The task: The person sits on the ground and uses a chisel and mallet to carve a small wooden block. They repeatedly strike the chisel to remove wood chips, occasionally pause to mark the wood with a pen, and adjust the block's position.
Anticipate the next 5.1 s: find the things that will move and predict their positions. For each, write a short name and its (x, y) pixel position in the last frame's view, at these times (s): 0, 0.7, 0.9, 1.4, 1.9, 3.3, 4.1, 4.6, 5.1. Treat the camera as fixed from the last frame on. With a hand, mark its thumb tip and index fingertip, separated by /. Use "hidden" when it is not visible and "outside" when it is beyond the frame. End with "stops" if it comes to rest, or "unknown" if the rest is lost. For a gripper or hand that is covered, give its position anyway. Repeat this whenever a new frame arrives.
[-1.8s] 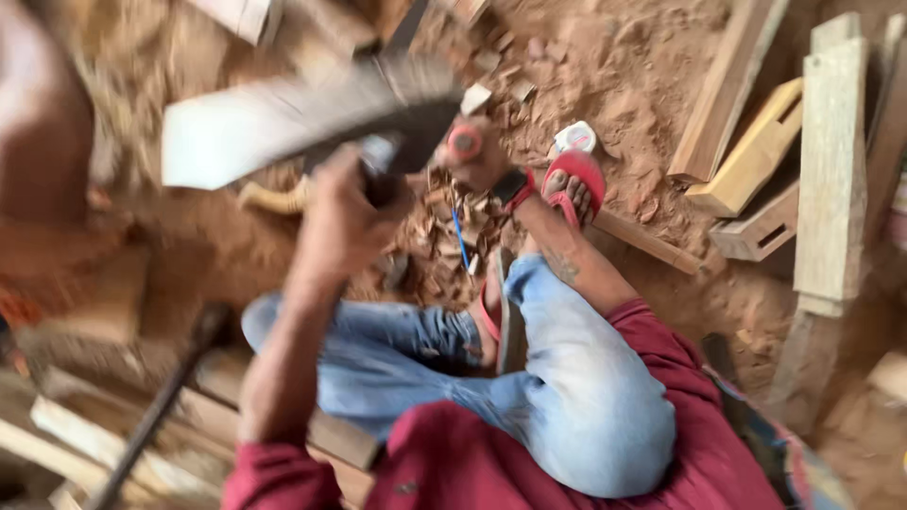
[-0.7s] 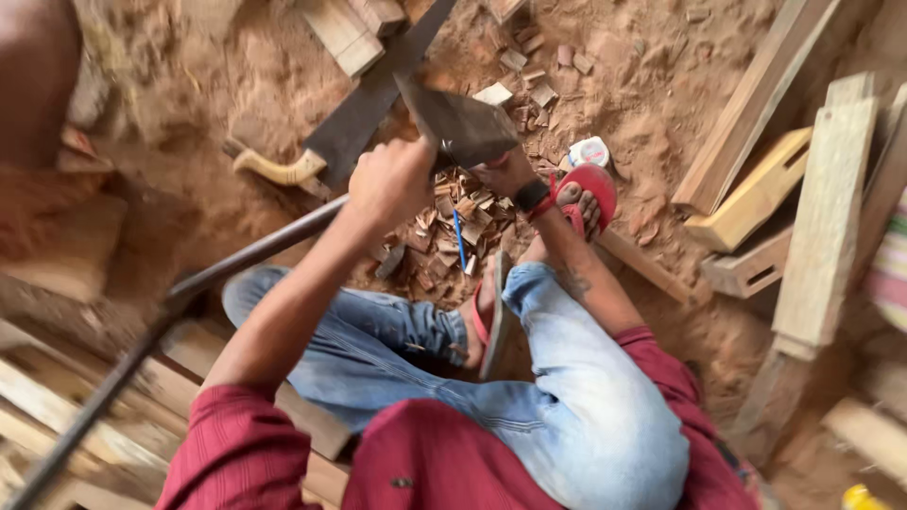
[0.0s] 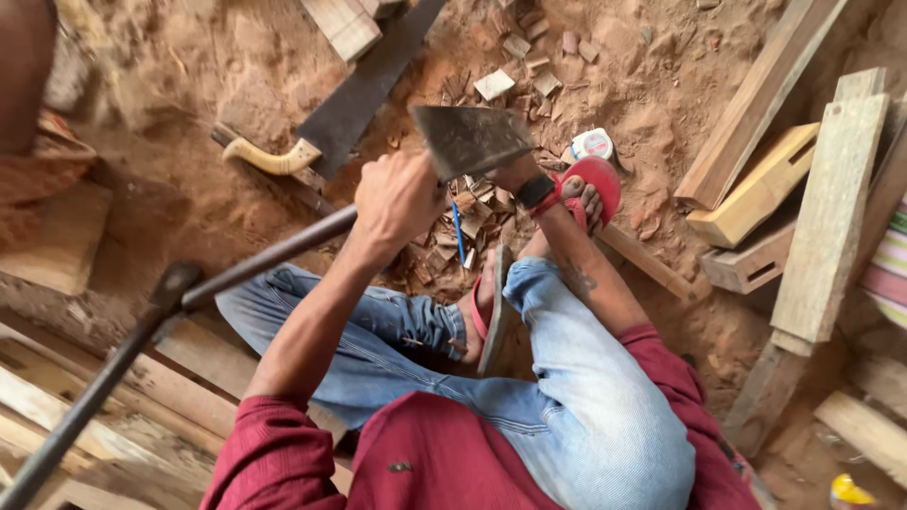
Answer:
long-handled steel adze: (461, 144) (339, 175) (353, 188) (342, 208) (301, 214) (421, 77) (397, 76) (448, 128) (313, 207)
orange-handled chisel: hidden (544, 99) (545, 108) (534, 107) (521, 113) (488, 124) (489, 130) (479, 144) (468, 160)
left hand: (423, 189)/(421, 179) (419, 189)/(420, 183) (421, 197)/(430, 177) (420, 197)/(420, 178) (410, 183)/(404, 162) (442, 182)/(420, 153) (432, 211)/(397, 175) (430, 188)/(422, 158) (410, 175)/(391, 171)
right hand: (468, 165)/(465, 145) (556, 80)/(562, 75) (553, 70)/(571, 70) (520, 74)/(535, 81) (487, 108)/(496, 110) (459, 136)/(472, 131) (457, 147)/(466, 136) (461, 141)/(474, 140) (443, 167)/(457, 166)

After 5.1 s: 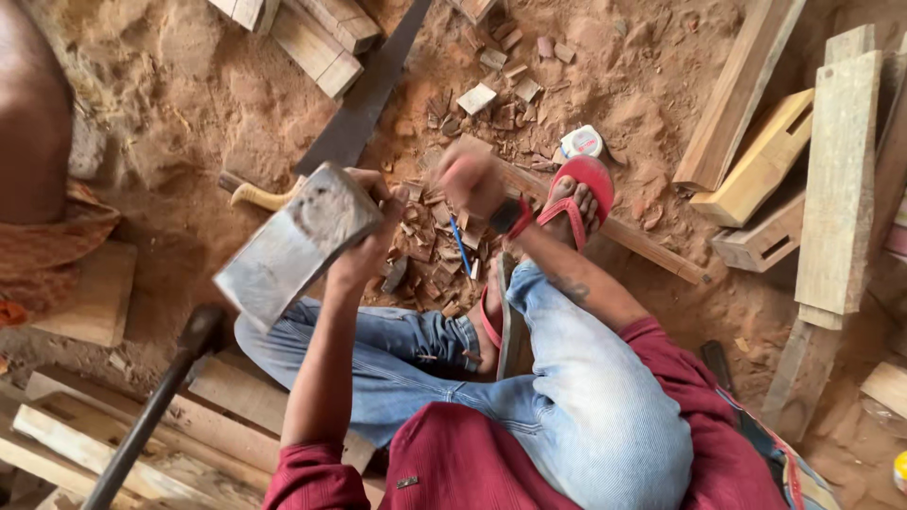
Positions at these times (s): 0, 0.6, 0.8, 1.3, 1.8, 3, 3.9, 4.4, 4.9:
long-handled steel adze: (309, 238) (303, 182) (294, 191) (243, 200) (232, 207) (301, 96) (279, 143) (406, 113) (302, 171)
orange-handled chisel: (456, 173) (531, 126) (525, 119) (521, 113) (522, 110) (490, 134) (460, 129) (469, 139) (465, 139)
left hand: (397, 196)/(380, 194) (392, 168)/(391, 173) (384, 171)/(388, 176) (349, 168)/(343, 184) (339, 166)/(335, 189) (403, 228)/(375, 171) (72, 212)/(113, 150) (413, 192)/(395, 167) (320, 208)/(312, 174)
right hand: (433, 183)/(447, 180) (539, 87)/(552, 100) (520, 80)/(531, 90) (517, 75)/(525, 79) (527, 61)/(540, 87) (476, 125)/(472, 125) (434, 139)/(449, 136) (444, 149)/(454, 143) (442, 153)/(452, 137)

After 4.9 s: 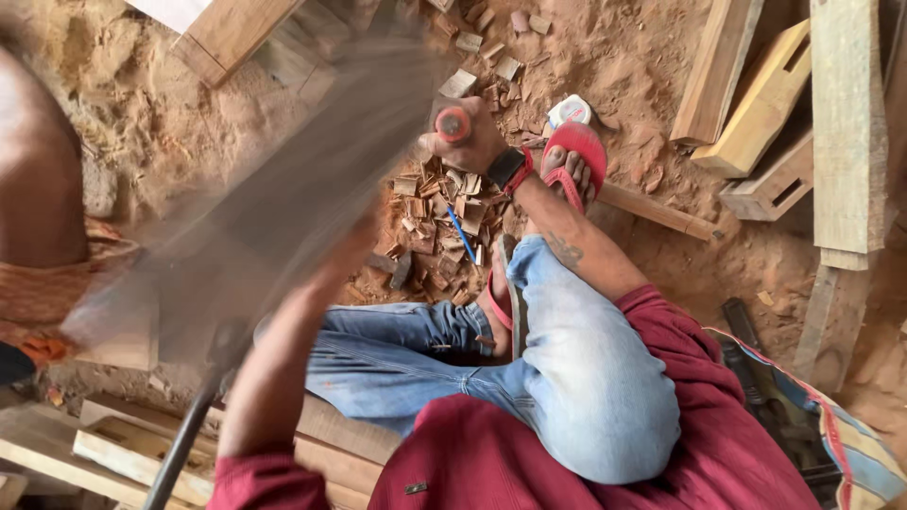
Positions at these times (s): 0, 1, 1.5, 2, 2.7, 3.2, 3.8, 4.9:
long-handled steel adze: (291, 177) (378, 125) (268, 247) (293, 242) (297, 241) (267, 266) (258, 280) (132, 319)
orange-handled chisel: (452, 125) (457, 129) (536, 65) (537, 75) (564, 120) (496, 81) (492, 88) (482, 93)
left hand: (314, 210)/(300, 178) (402, 224)/(381, 208) (352, 181)/(343, 198) (371, 190)/(373, 219) (383, 195)/(389, 195) (350, 202)/(347, 221) (347, 207)/(333, 217) (232, 274)/(229, 257)
right hand: (430, 142)/(439, 124) (441, 140)/(453, 137) (555, 21)/(559, 44) (521, 70)/(527, 64) (498, 161)/(522, 149) (488, 60)/(502, 21) (470, 65)/(484, 72) (442, 95)/(459, 102)

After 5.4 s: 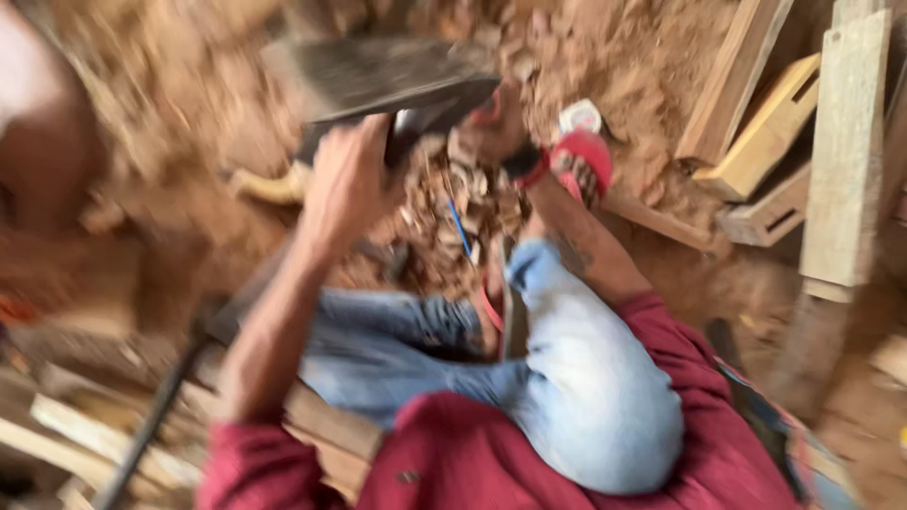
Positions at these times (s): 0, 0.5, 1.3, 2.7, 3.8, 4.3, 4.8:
long-handled steel adze: (404, 96) (353, 82) (303, 153) (268, 213) (280, 262) (274, 258) (251, 232)
orange-handled chisel: (486, 108) (482, 99) (582, 77) hidden (595, 99) (566, 105) (514, 67)
left hand: (410, 152)/(399, 115) (382, 145)/(376, 107) (382, 141)/(358, 132) (348, 161)/(339, 180) (346, 187)/(337, 205) (347, 185)/(333, 197) (337, 171)/(323, 180)
right hand: (449, 106)/(465, 108) (446, 111)/(463, 111) (594, 24)/(596, 61) (511, 160)/(530, 149) (524, 142)/(539, 121) (502, 117)/(520, 107) (505, 29)/(532, 7)

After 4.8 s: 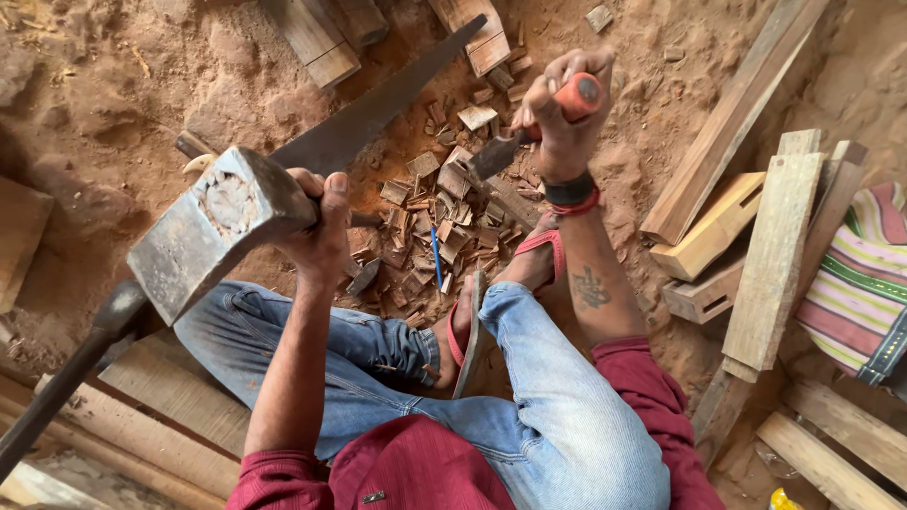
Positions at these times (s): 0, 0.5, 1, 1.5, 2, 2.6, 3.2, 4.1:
long-handled steel adze: (224, 227) (224, 236) (221, 234) (226, 232) (240, 226) (463, 118) (446, 140) (225, 259)
orange-handled chisel: (539, 127) (527, 137) (533, 121) (531, 135) (516, 118) hidden hidden (565, 139)
left hand: (335, 181)/(317, 187) (340, 187)/(321, 194) (335, 185)/(319, 190) (339, 183)/(322, 190) (346, 179)/(337, 186) (427, 146)/(431, 118) (412, 161)/(409, 135) (342, 204)/(331, 211)
right hand: (540, 93)/(567, 79) (535, 111)/(543, 122) (548, 96)/(562, 81) (551, 97)/(557, 113) (507, 83)/(509, 90) (460, 128)/(462, 109) (447, 133)/(441, 132) (519, 132)/(511, 122)

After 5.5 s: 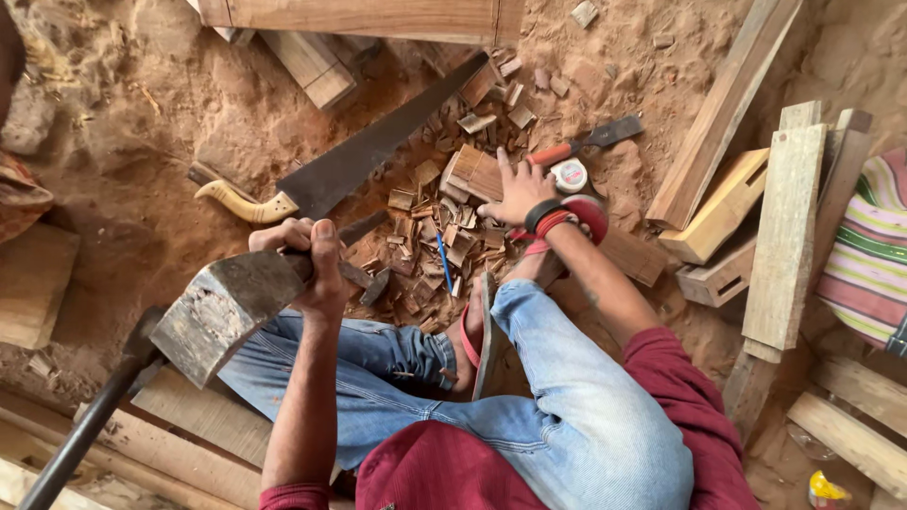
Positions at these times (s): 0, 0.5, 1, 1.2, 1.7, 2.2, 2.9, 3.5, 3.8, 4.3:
long-handled steel adze: (230, 309) (243, 285) (300, 203) (376, 145) (459, 163) (465, 158) (488, 129) (450, 165) (453, 96) (488, 116)
wooden beam with notched end: (560, 217) (550, 221) (559, 220) (571, 225) stops
left hand: (323, 225)/(296, 238) (336, 199)/(328, 229) (407, 208)/(388, 208) (428, 215)/(402, 195) (442, 225)/(436, 218) (444, 217)/(442, 214) (458, 202)/(455, 200) (438, 219)/(430, 217) (429, 179)/(431, 164) (455, 187)/(459, 182)
right hand: (487, 213)/(505, 149) (495, 214)/(515, 181) (488, 207)/(510, 178) (485, 199)/(508, 168) (481, 203)/(503, 173) (483, 208)/(508, 178) (482, 207)/(506, 173) (483, 199)/(504, 170) (486, 207)/(508, 175) (483, 211)/(508, 179)

